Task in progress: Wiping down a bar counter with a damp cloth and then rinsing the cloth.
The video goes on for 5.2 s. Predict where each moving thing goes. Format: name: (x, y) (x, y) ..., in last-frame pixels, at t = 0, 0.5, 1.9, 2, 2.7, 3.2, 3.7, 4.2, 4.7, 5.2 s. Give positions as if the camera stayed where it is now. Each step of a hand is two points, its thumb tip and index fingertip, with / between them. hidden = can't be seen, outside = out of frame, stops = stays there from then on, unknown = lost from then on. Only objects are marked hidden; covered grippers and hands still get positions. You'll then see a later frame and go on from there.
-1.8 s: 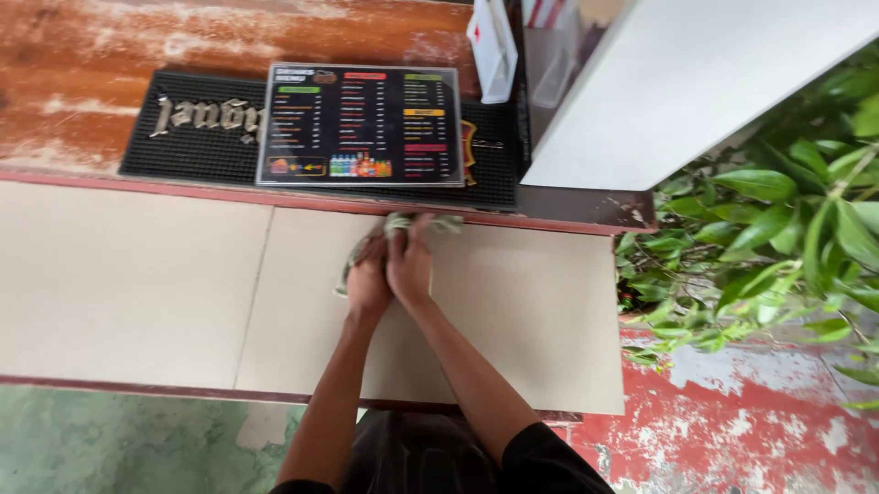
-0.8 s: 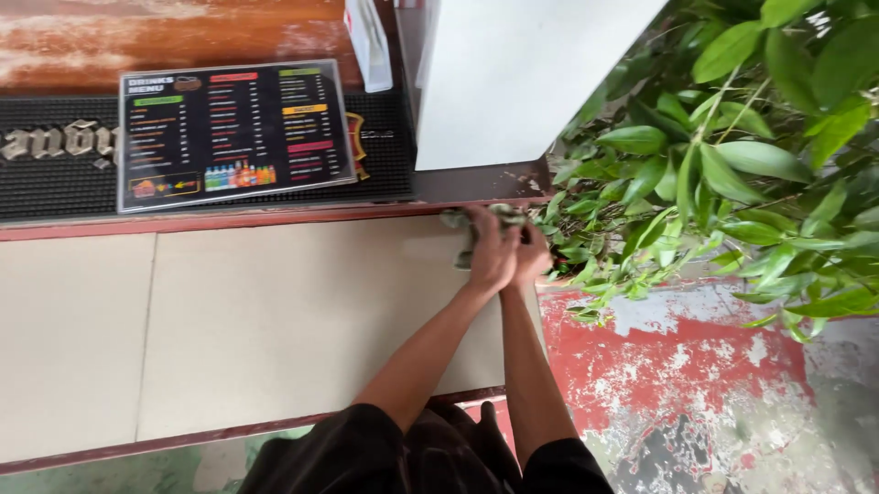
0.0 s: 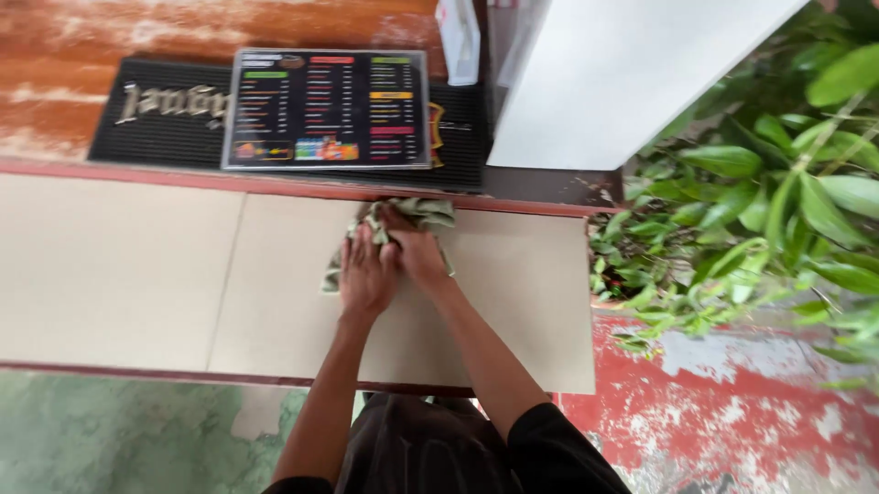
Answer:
light green cloth: (391, 236) (407, 276) (250, 283) (240, 289) (246, 424) outside outside outside outside outside
left hand: (393, 247)/(371, 225) (400, 314)/(375, 268) (261, 285)/(240, 259) (258, 291)/(234, 264) (263, 430)/(252, 401) outside outside outside outside unknown
right hand: (392, 237)/(384, 213) (438, 320)/(453, 281) (274, 307)/(268, 273) (276, 318)/(271, 283) (283, 446)/(273, 416) outside outside outside outside outside

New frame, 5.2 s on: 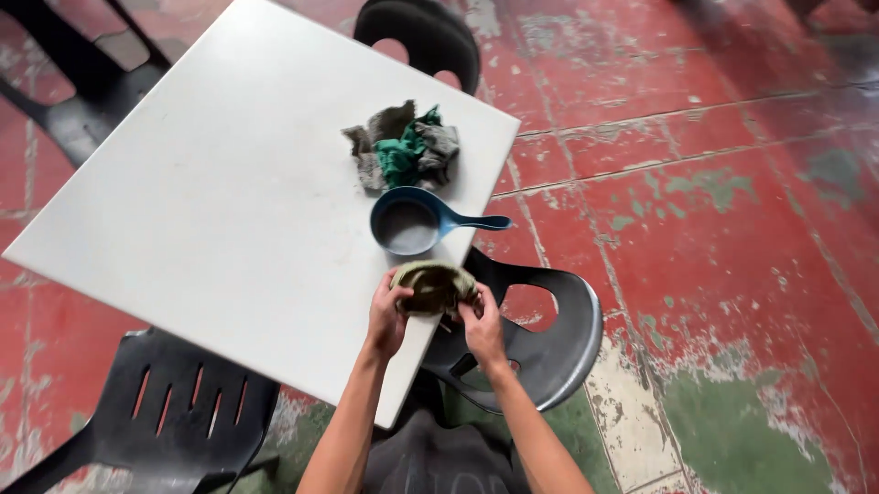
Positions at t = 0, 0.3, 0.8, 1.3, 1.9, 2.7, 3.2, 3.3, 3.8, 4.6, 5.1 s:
light green cloth: (434, 287) (436, 223) (442, 241) (438, 240) (433, 239) (414, 242) (423, 235) (421, 234) (422, 243) (416, 238) (415, 238)
left hand: (408, 290)/(410, 267) (417, 244)/(409, 219) (429, 270)/(424, 254) (410, 270)/(413, 273) (423, 248)/(417, 237) (414, 276)/(394, 226) (439, 254)/(419, 219) (435, 250)/(417, 223) (426, 259)/(418, 250) (421, 266)/(415, 263) (421, 260)/(407, 239)
right hand: (461, 305)/(464, 286) (464, 244)/(464, 225) (459, 261)/(444, 245) (430, 265)/(427, 257) (455, 226)/(444, 217) (434, 249)/(424, 230) (438, 240)/(431, 223) (438, 239)/(429, 223) (432, 253)/(417, 222) (429, 248)/(402, 217) (426, 262)/(427, 247)

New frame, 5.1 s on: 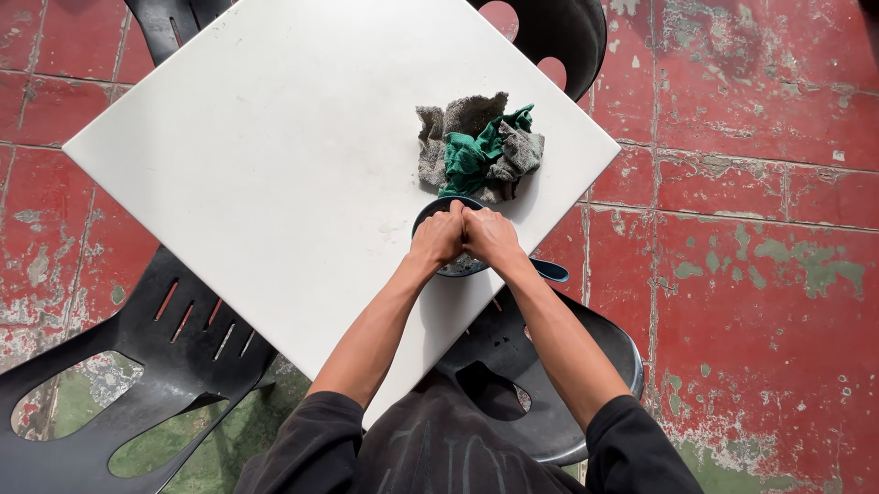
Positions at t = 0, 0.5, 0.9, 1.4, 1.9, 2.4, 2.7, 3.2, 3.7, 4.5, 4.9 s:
light green cloth: (463, 216) (463, 216) (464, 227) (468, 222) (468, 224) (468, 226) (434, 287) (342, 429) outside outside outside
left hand: (462, 239)/(454, 214) (467, 246)/(457, 243) (460, 235)/(453, 217) (455, 223)/(462, 203) (465, 225)/(469, 206) (462, 260)/(451, 214) (450, 308)/(420, 282) (345, 454)/(330, 433) outside outside outside
right hand: (466, 243)/(472, 228) (457, 232)/(455, 193) (474, 226)/(476, 218) (480, 236)/(486, 234) (482, 244)/(485, 236) (476, 236)/(464, 205) (446, 254)/(439, 248) (348, 399)/(345, 398) outside outside outside

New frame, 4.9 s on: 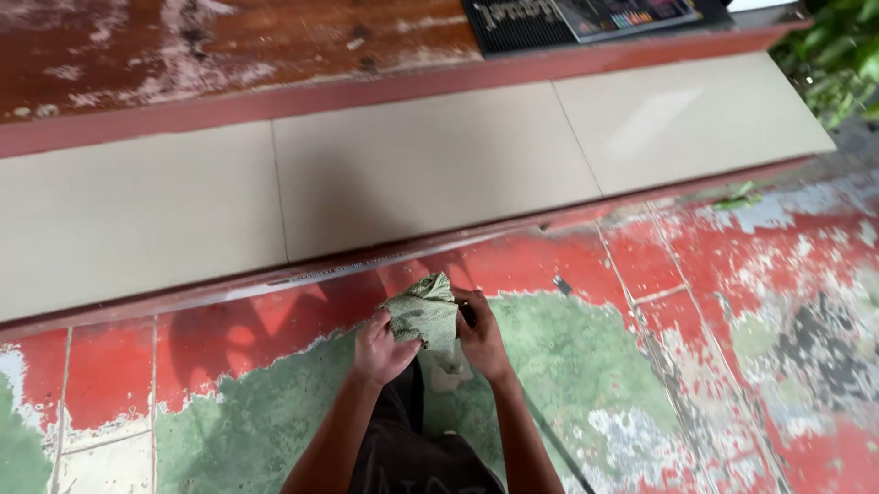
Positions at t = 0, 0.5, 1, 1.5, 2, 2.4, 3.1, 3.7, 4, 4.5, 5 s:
light green cloth: (426, 310) (405, 69) outside outside outside outside outside outside outside outside outside
left hand: (388, 315)/(408, 300) (353, 87)/(356, 98) outside outside outside outside outside outside outside outside outside
right hand: (455, 314)/(454, 295) (461, 46)/(463, 54) outside outside outside outside outside outside outside outside outside

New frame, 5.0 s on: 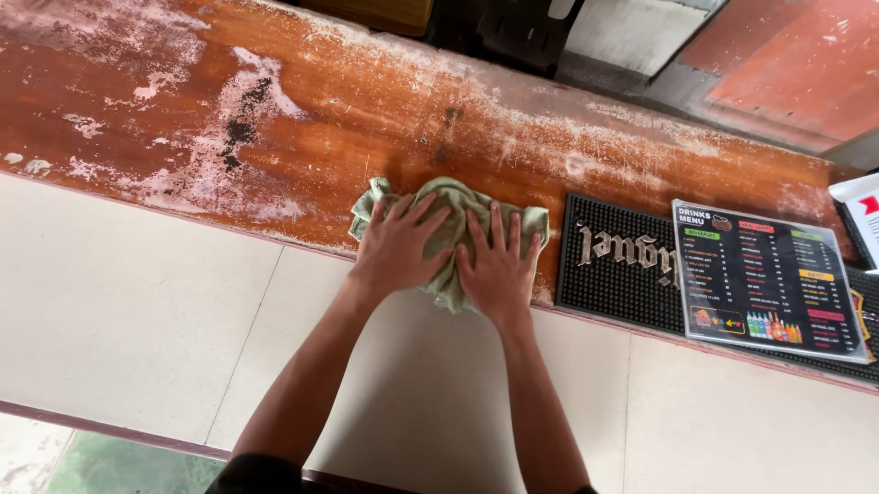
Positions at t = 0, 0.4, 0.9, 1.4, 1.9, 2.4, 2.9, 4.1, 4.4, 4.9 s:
light green cloth: (450, 237) (440, 207) (427, 240) (428, 205) (455, 159) (457, 135) (467, 120) (418, 228) (439, 192) (465, 143)
left hand: (450, 248)/(446, 203) (439, 221)/(433, 173) (419, 250)/(434, 212) (427, 208)/(438, 174) (456, 159)/(465, 130) (457, 126)/(460, 102) (464, 117)/(469, 90) (420, 235)/(431, 198) (438, 195)/(449, 162) (465, 144)/(476, 118)
right hand: (461, 247)/(472, 212) (452, 212)/(465, 172) (435, 244)/(454, 209) (440, 200)/(455, 167) (467, 156)/(483, 126) (468, 124)/(480, 100) (477, 118)/(494, 92) (432, 227)/(449, 196) (452, 188)/(473, 159) (477, 140)/(496, 112)

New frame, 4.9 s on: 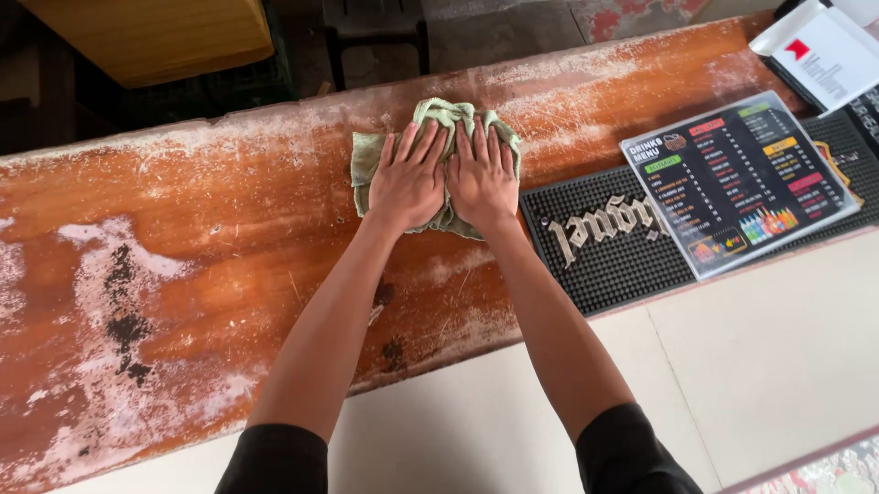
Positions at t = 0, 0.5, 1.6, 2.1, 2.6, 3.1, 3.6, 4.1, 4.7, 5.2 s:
light green cloth: (438, 165) (429, 163) (426, 226) (389, 281) (393, 292) (381, 274) (364, 241) (344, 255) (337, 267) (353, 209)
left hand: (441, 168)/(441, 132) (433, 161)/(428, 126) (427, 229)/(421, 190) (392, 288)/(387, 246) (392, 299)/(391, 252) (377, 296)/(375, 249) (362, 251)/(357, 207) (343, 264)/(338, 219) (338, 268)/(325, 220) (350, 203)/(341, 160)
right hand: (453, 159)/(463, 121) (442, 153)/(449, 117) (439, 222)/(453, 182) (404, 277)/(415, 236) (402, 284)/(412, 240) (390, 280)/(400, 237) (367, 235)/(377, 192) (353, 256)/(357, 210) (349, 261)/(351, 216) (365, 197)/(373, 155)

